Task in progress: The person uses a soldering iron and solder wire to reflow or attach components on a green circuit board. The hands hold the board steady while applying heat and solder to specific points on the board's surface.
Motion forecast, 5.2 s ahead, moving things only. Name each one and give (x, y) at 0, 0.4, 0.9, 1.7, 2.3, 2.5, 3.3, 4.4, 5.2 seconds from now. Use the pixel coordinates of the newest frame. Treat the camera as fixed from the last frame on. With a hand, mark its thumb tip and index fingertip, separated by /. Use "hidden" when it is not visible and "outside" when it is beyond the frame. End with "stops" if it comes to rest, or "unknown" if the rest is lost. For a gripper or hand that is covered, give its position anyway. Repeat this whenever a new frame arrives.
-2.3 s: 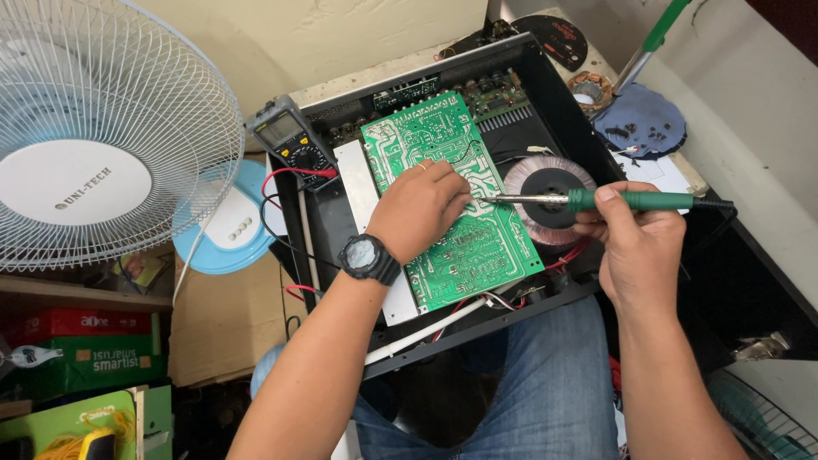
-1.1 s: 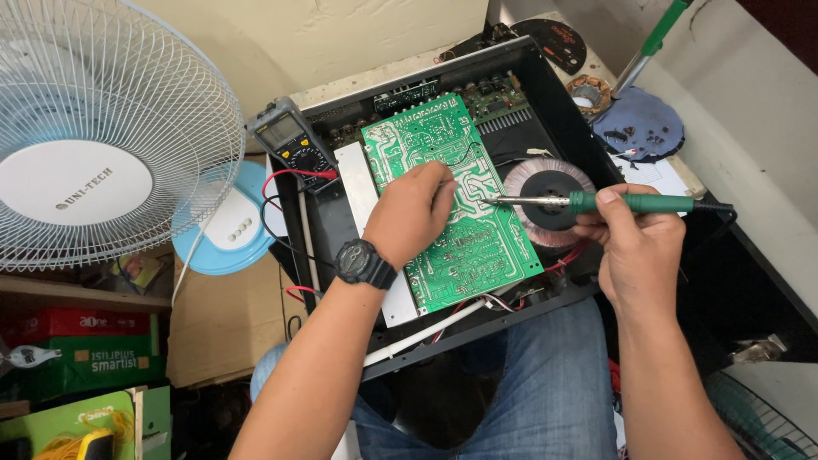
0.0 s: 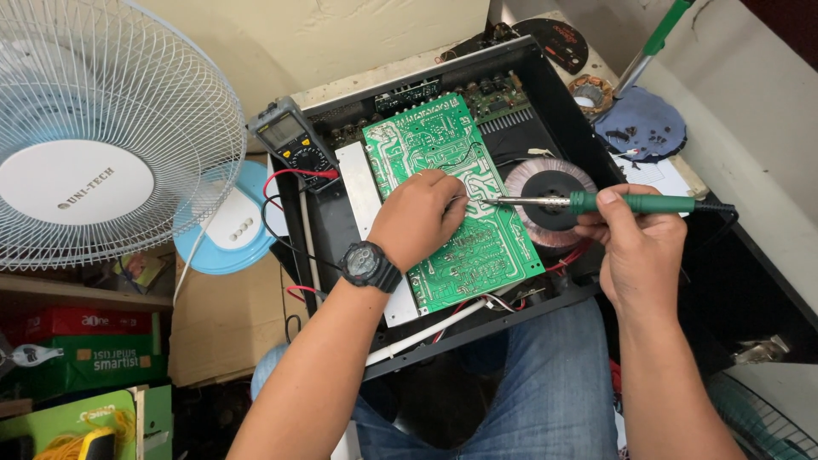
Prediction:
green-handled soldering iron: (593, 202) (594, 202) (592, 201) (606, 196) (616, 194) (626, 186) (605, 206) (584, 217) (633, 204)
solder wire: (460, 198) (465, 198) (462, 189) (444, 181) (456, 179) (453, 170) (507, 262) (510, 255) (415, 192)
left hand: (464, 199)/(462, 200) (466, 199)/(462, 200) (466, 190)/(465, 187) (452, 182)/(454, 179) (450, 181)/(458, 178) (449, 177)/(461, 157) (519, 262)/(527, 265) (495, 240)/(508, 238) (420, 201)/(429, 186)
right hand: (603, 192)/(603, 195) (604, 192)/(601, 196) (602, 192)/(601, 196) (621, 188)/(621, 191) (636, 186)/(631, 192) (642, 199)/(645, 180) (553, 255)/(601, 214) (525, 258)/(555, 232) (637, 220)/(648, 194)

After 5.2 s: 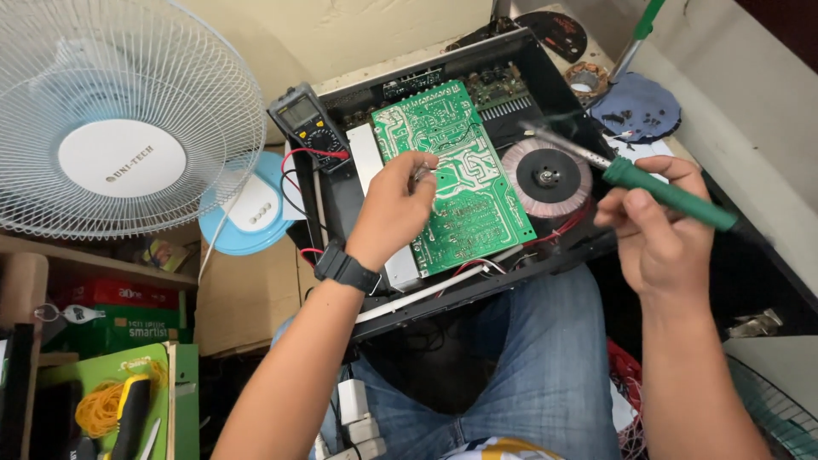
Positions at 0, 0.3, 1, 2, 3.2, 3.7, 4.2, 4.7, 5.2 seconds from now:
green-handled soldering iron: (629, 176) (629, 168) (605, 172) (599, 176) stops
solder wire: (426, 170) (436, 170) (461, 178) (468, 181) (469, 181) (469, 181) (455, 173) stops
left hand: (429, 178)/(439, 164) (450, 168)/(441, 182) (462, 177)/(463, 183) (466, 178)/(464, 184) (467, 180)/(465, 185) (469, 180)/(467, 184) (459, 172)/(460, 172) stops
right hand: (632, 190)/(644, 167) (636, 168)/(641, 161) (608, 165)/(606, 169) (601, 170)/(601, 169) (597, 168)/(596, 167) stops

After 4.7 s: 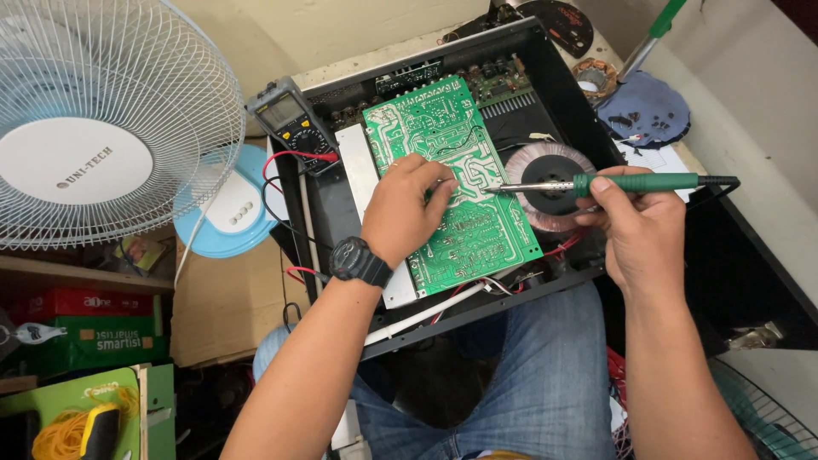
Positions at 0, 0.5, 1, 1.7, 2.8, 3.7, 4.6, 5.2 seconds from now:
green-handled soldering iron: (596, 184) (596, 184) (596, 184) (614, 185) (604, 190) stops
solder wire: (449, 183) (452, 183) (453, 184) (449, 180) (464, 192) (466, 193) (464, 192) (444, 168)
left hand: (453, 182)/(453, 183) (453, 185)/(453, 185) (453, 186)/(454, 186) (450, 184)/(452, 181) (460, 192)/(460, 195) (462, 194)/(462, 195) (459, 191)/(461, 192) (438, 172)/(448, 163)
right hand: (596, 179)/(597, 177) (597, 179)/(598, 177) (598, 180)/(597, 177) (618, 180)/(618, 180) (607, 181)/(606, 183) stops

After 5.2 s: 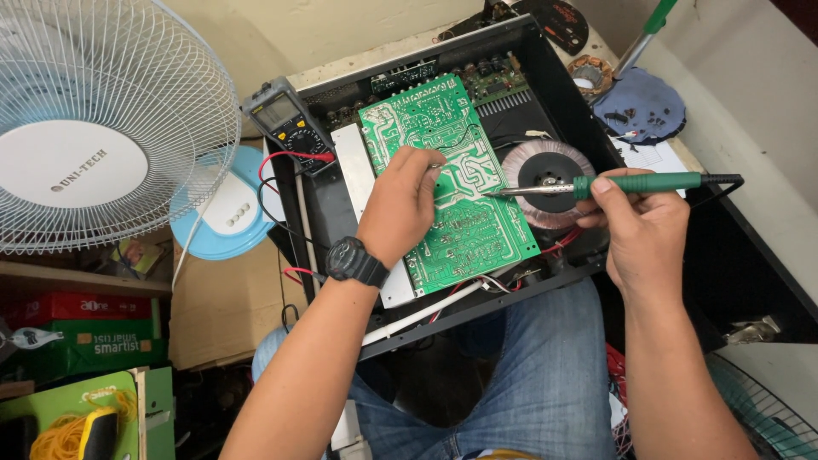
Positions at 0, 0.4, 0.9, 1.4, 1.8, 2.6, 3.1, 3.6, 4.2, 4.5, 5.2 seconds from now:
green-handled soldering iron: (596, 187) (595, 187) (596, 186) (613, 178) (610, 182) (607, 185) stops
solder wire: (440, 167) (439, 168) (442, 169) (444, 171) (447, 176) (458, 190) (462, 192) (463, 192) (464, 193) (464, 193) (450, 177)
left hand: (434, 171)/(444, 162) (435, 170)/(440, 166) (436, 171)/(442, 168) (439, 172)/(443, 171) (444, 178)/(450, 177) (457, 192)/(456, 193) (460, 191)/(462, 190) (460, 192)/(462, 190) (460, 193)/(462, 190) (461, 193)/(463, 190) (450, 178)/(449, 182)
right hand: (599, 179)/(596, 178) (598, 178)/(597, 179) (600, 178)/(599, 179) (617, 171)/(612, 174) (615, 175)/(613, 177) (609, 180)/(608, 179) stops

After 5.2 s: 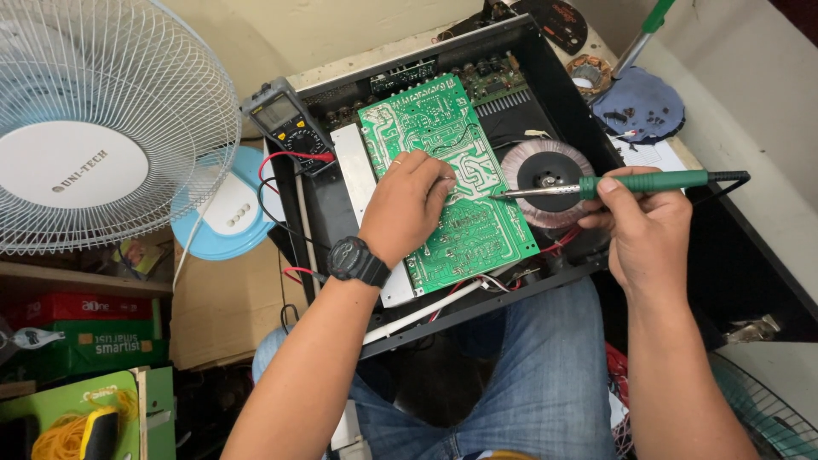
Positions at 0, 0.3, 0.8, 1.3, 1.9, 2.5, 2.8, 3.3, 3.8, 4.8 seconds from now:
green-handled soldering iron: (602, 187) (602, 186) (603, 185) (611, 182) (585, 160) (579, 172) (592, 183) (584, 194) stops
solder wire: (450, 179) (451, 179) (449, 178) (437, 167) (429, 171) (429, 175) (432, 189) (440, 193) stops
left hand: (450, 180)/(449, 183) (450, 180)/(449, 183) (451, 181)/(448, 184) (436, 169)/(437, 170) (434, 173)/(436, 174) (434, 176)/(435, 178) (443, 187)/(443, 192) (448, 193)/(450, 194) stops
right hand: (605, 180)/(603, 180) (606, 181)/(605, 181) (606, 179)/(605, 179) (617, 174)/(617, 174) (589, 154)/(592, 155) (582, 165)/(585, 166) (596, 177)/(597, 179) (588, 188)/(590, 189) stops

